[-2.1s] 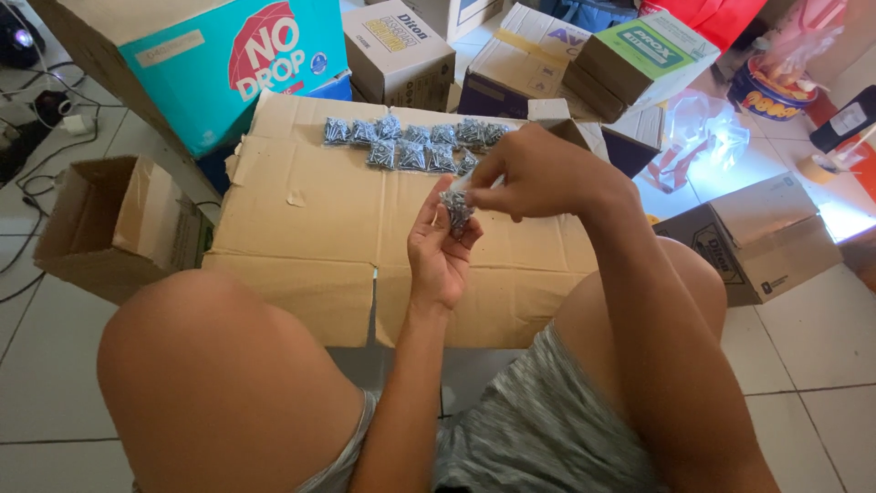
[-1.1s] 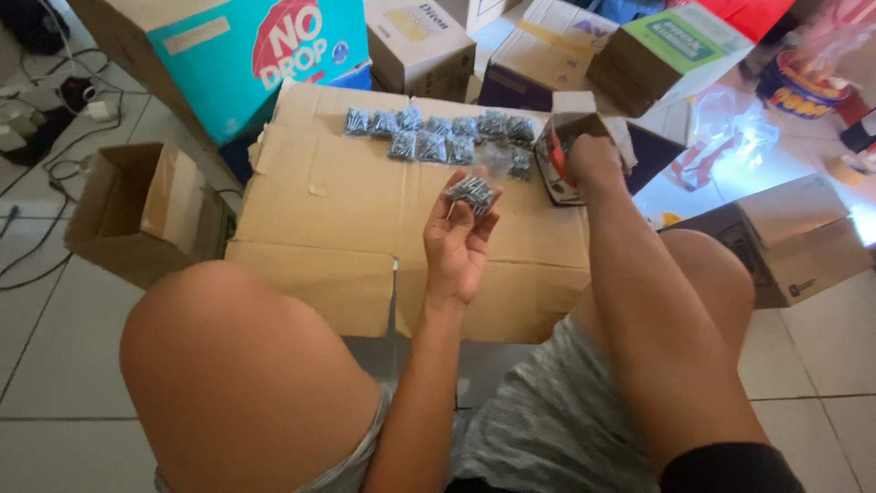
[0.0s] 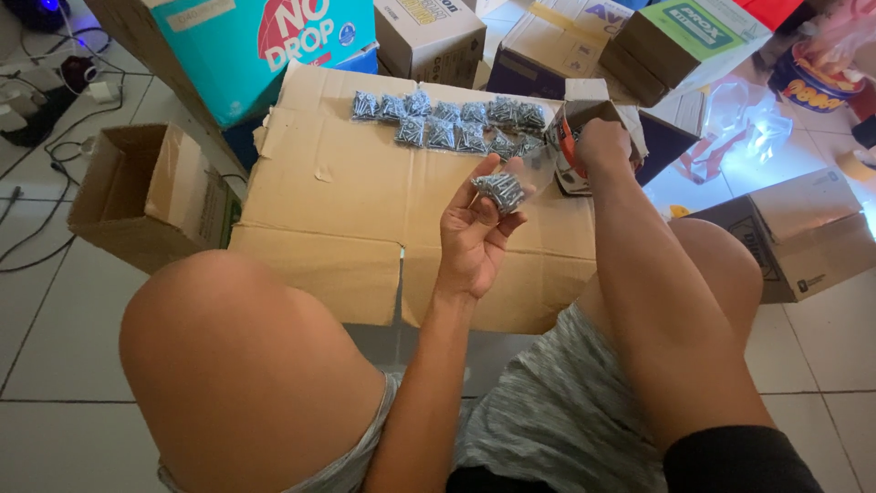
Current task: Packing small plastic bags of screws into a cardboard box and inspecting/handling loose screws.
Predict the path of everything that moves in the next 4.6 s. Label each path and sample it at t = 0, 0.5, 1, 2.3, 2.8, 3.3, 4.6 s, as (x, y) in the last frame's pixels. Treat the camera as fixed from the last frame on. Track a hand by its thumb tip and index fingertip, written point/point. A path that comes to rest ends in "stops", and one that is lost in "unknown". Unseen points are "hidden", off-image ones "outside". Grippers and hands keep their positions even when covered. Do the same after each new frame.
small clear plastic bag of screws: (504, 186) (499, 176) (505, 176) (504, 183) (493, 178) (494, 182) (484, 179)
left hand: (486, 202)/(487, 157) (483, 193)/(483, 154) (490, 196)/(483, 157) (491, 191)/(487, 156) (481, 188)/(476, 155) (481, 188)/(475, 153) (473, 188)/(460, 159)
right hand: (585, 151)/(592, 148) (543, 70)/(548, 58) (568, 142)/(557, 133) (554, 169)/(533, 164) (523, 172)/(512, 156) (518, 175)/(502, 166) (503, 161)/(489, 159)

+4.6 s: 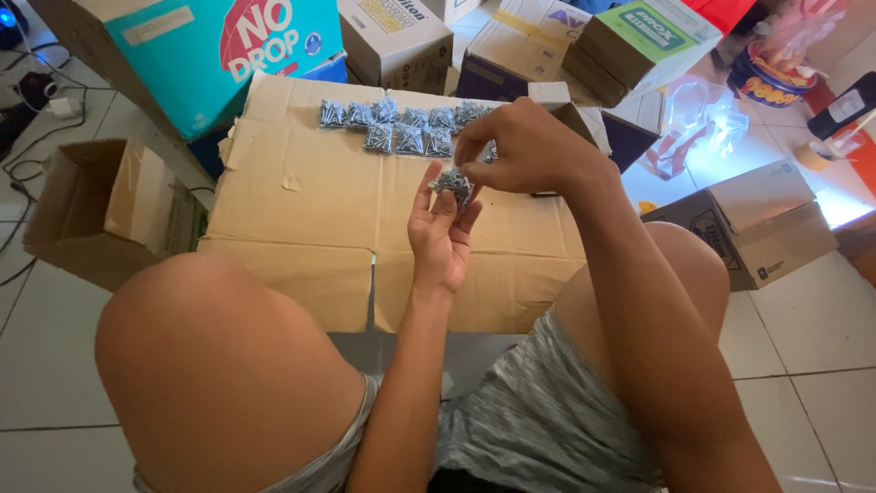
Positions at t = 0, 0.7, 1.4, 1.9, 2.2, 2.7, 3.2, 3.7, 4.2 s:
small clear plastic bag of screws: (454, 185) (453, 186) (439, 174) (462, 178) (470, 181) (470, 187) (476, 189) (473, 190) (466, 194)
left hand: (446, 193)/(432, 166) (447, 194)/(438, 166) (430, 187)/(419, 161) (452, 194)/(440, 161) (460, 196)/(448, 161) (458, 200)/(449, 162) (469, 208)/(460, 162) (457, 200)/(458, 160) (450, 197)/(447, 163)
right hand: (469, 166)/(457, 165) (458, 163)/(458, 168) (567, 144)/(564, 137) (557, 163)/(559, 158) (553, 160)/(556, 160) (553, 161)/(560, 158) (547, 80)/(547, 77) (523, 159)/(509, 153) (474, 188)/(467, 181)

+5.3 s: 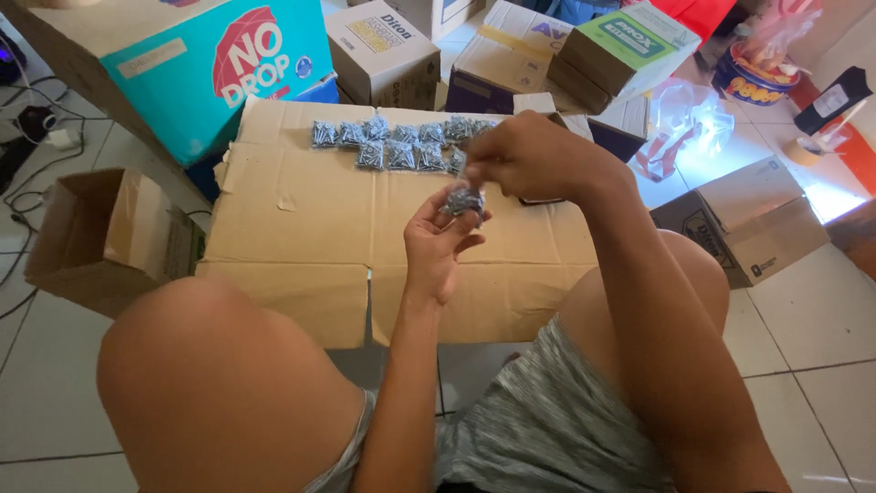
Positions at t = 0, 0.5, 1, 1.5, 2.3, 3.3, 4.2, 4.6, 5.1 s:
small clear plastic bag of screws: (463, 199) (456, 193) (444, 197) (445, 197) (465, 203) (449, 207) (453, 221) (454, 222) (459, 215)
left hand: (473, 217)/(454, 184) (474, 218)/(453, 182) (462, 207)/(437, 181) (459, 213)/(432, 188) (485, 220)/(459, 192) (474, 215)/(440, 195) (481, 223)/(453, 205) (479, 225)/(451, 205) (484, 217)/(449, 196)
right hand: (475, 169)/(456, 166) (482, 201)/(478, 174) (447, 185)/(460, 182) (535, 162)/(545, 154) (539, 125)/(547, 127) (471, 160)/(470, 153) (475, 207)/(459, 201) (464, 202)/(451, 198) (451, 192)/(445, 187)

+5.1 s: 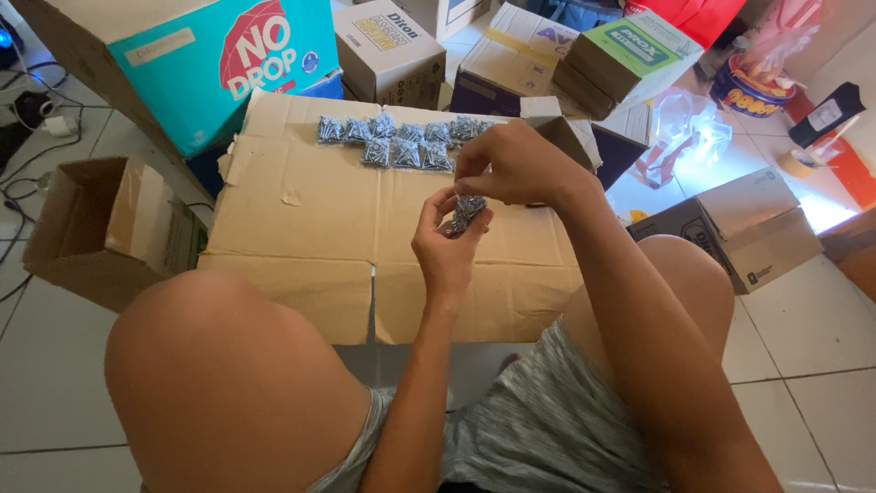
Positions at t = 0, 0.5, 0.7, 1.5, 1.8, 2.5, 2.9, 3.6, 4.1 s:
small clear plastic bag of screws: (467, 210) (465, 207) (464, 210) (456, 198) (457, 196) (456, 196) (458, 170) (484, 170) (471, 167)
left hand: (493, 212)/(457, 190) (490, 213)/(454, 188) (489, 211)/(453, 185) (461, 208)/(444, 186) (459, 208)/(442, 185) (453, 206)/(442, 185) (479, 199)/(406, 179) unknown
right hand: (460, 186)/(454, 181) (457, 183)/(455, 179) (458, 184)/(458, 184) (455, 158)/(456, 169) (452, 154)/(453, 160) (450, 157)/(445, 164) (466, 134)/(468, 148) (486, 133)/(484, 146) (479, 124)/(485, 144)

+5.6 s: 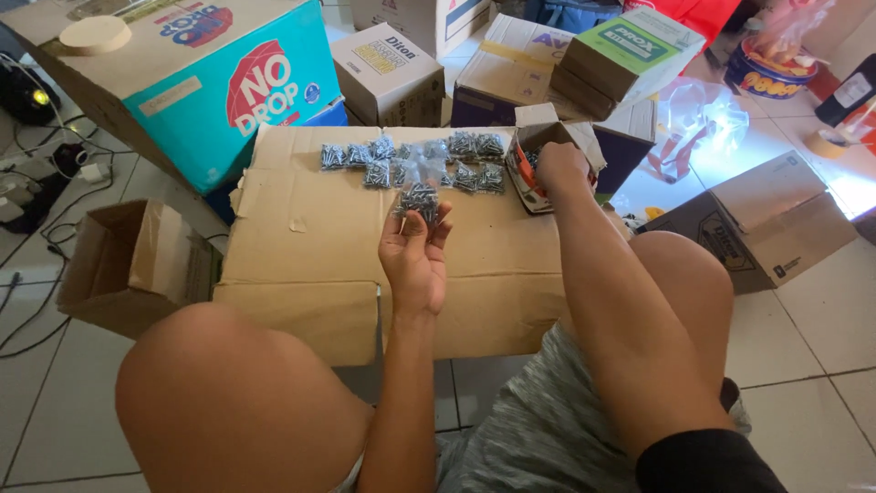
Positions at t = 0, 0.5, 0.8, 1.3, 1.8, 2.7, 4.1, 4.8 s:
small clear plastic bag of screws: (420, 196) (424, 199) (426, 201) (433, 203) (430, 213) (436, 220) (432, 214) (322, 186)
left hand: (411, 214)/(406, 194) (418, 217)/(412, 184) (423, 219)/(411, 187) (432, 219)/(417, 188) (409, 218)/(421, 206) (411, 213)/(427, 203) (409, 213)/(422, 204) (309, 209)/(312, 195)
right hand: (547, 175)/(549, 175) (506, 108)/(506, 102) (456, 131)/(455, 120) (460, 180)/(452, 169) (447, 197)/(419, 185) (435, 213)/(429, 209) (431, 189)/(421, 182) (547, 176)/(550, 172)

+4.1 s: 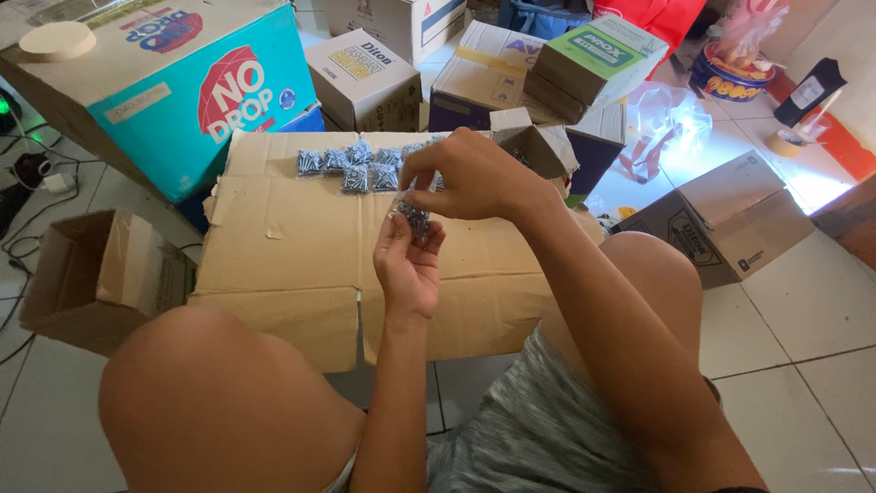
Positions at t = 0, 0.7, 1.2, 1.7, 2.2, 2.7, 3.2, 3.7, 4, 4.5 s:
small clear plastic bag of screws: (413, 215) (302, 189) (327, 191) (343, 192) (376, 203) (396, 204) (398, 206) (400, 212) (399, 210) (416, 207)
left hand: (391, 215)/(403, 206) (289, 211)/(292, 198) (308, 207)/(308, 183) (323, 207)/(323, 182) (355, 220)/(351, 183) (374, 223)/(379, 179) (377, 217)/(385, 180) (382, 212)/(385, 186) (378, 211)/(386, 189) (400, 213)/(411, 207)
right hand: (411, 190)/(401, 183) (527, 177)/(530, 173) (523, 186)/(527, 178) (526, 187)/(525, 179) (509, 145)/(515, 143) (416, 171)/(403, 161) (425, 186)/(411, 180) (403, 203)/(402, 187) (403, 200)/(397, 190) (424, 166)/(416, 164)

